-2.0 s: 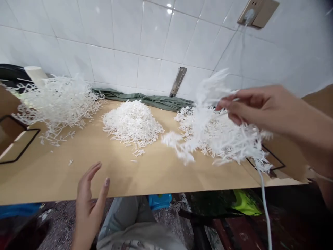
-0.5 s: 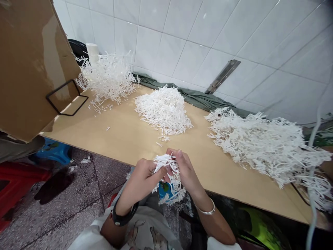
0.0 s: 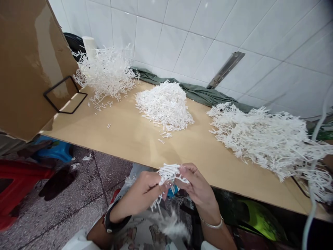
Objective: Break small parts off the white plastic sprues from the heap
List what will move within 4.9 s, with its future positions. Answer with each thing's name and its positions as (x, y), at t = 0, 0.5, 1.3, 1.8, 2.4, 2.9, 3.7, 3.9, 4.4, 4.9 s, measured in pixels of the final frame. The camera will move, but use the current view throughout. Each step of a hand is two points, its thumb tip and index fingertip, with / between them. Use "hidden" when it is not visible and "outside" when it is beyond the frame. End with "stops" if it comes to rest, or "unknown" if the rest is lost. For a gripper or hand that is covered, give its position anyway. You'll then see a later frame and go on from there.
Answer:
white branched plastic sprue bunch: (169, 182) (131, 182) (149, 178) (142, 186) (149, 180) (155, 182) (138, 181) (134, 185) (138, 184) (136, 180)
left hand: (170, 182)/(166, 203) (130, 170)/(128, 197) (148, 176)/(146, 200) (142, 184)/(139, 218) (149, 172)/(148, 195) (158, 182)/(153, 206) (138, 177)/(141, 200) (133, 178)/(137, 201) (137, 174)/(142, 195) (135, 172)/(141, 191)
right hand: (179, 166)/(184, 185) (274, 124)/(230, 141) (164, 155)/(167, 176) (241, 133)/(229, 144) (177, 166)/(173, 178) (167, 172)/(175, 191) (130, 118)/(126, 115) (115, 107)/(113, 107) (110, 108)/(107, 109) (123, 100)/(122, 102)

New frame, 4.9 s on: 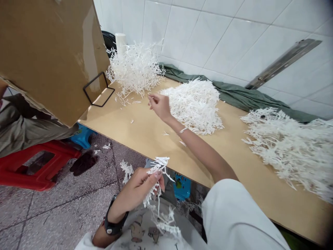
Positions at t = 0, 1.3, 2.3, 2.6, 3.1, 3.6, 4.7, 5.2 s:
white branched plastic sprue bunch: (158, 178) (167, 194) (170, 191) (187, 192) (176, 208) (174, 199) (195, 199) (183, 191)
left hand: (159, 171)/(162, 191) (169, 187)/(162, 200) (170, 182)/(162, 200) (189, 187)/(182, 199) (184, 206)/(170, 213) (181, 201)/(164, 217) (189, 193)/(171, 202) (184, 186)/(174, 202)
right hand: (149, 96)/(146, 98) (263, 142)/(249, 149) unknown

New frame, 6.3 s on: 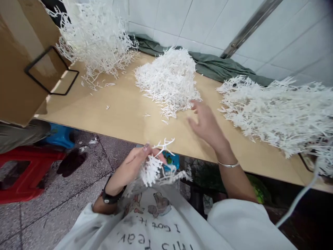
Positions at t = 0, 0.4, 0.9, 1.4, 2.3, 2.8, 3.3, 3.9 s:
white branched plastic sprue bunch: (158, 165) (160, 157) (159, 158) (165, 161) (155, 160) (163, 155) (156, 163) (158, 154)
left hand: (150, 146)/(162, 165) (146, 144)/(159, 143) (159, 158)/(161, 156) (165, 161)/(156, 170) (147, 160)/(138, 174) (159, 154)/(149, 166) (146, 161)/(140, 176) (157, 153)/(155, 168)
right hand: (191, 110)/(195, 102) (156, 186)/(170, 165) (161, 154)/(167, 165) (170, 160)/(176, 168) (248, 110)/(233, 122) (161, 152)/(170, 155) unknown

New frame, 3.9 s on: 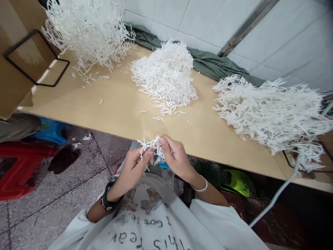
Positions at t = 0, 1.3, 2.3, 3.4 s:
white branched plastic sprue bunch: (153, 150) (145, 148) (149, 145) (146, 146)
left hand: (152, 149)/(149, 164) (141, 153)/(142, 168) (144, 147)/(146, 163) (140, 152)/(144, 172)
right hand: (159, 141)/(164, 151) (175, 108)/(177, 107) (188, 111)/(180, 114) (202, 110)/(200, 113)

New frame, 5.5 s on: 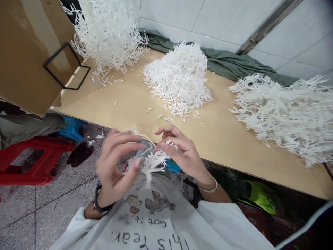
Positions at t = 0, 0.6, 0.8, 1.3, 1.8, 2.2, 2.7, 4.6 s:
white branched plastic sprue bunch: (155, 158) (159, 158) (158, 157) (156, 163) (158, 166) (156, 152) (159, 163) (151, 160)
right hand: (162, 145)/(156, 152) (163, 160)/(162, 146) (160, 167)/(160, 146) (161, 152)/(172, 161) (254, 113)/(238, 134) (182, 122)/(182, 119) (169, 152)/(185, 163) (197, 115)/(194, 108)

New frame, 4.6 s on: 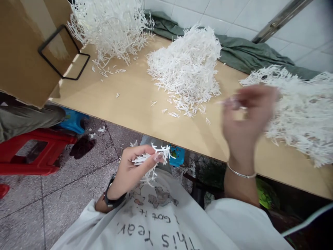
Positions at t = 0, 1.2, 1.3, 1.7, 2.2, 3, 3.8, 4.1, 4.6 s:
white branched plastic sprue bunch: (155, 158) (174, 159) (165, 175) (153, 155) (164, 154) (158, 153) (140, 150) (148, 144) (156, 147)
left hand: (158, 156)/(159, 165) (167, 161)/(165, 174) (163, 164)/(157, 179) (150, 143)/(155, 151) (152, 143)/(165, 142) (161, 141)/(162, 144) (144, 139)/(146, 140) (147, 133)/(147, 133) (156, 137)/(154, 140)
right hand: (206, 110)/(202, 103) (204, 125)/(208, 148) (268, 101)/(249, 132) (194, 111)/(202, 105) (173, 138)/(175, 152) (189, 116)/(192, 117) (254, 114)/(246, 125) (190, 117)/(189, 109) (161, 139)/(159, 148)

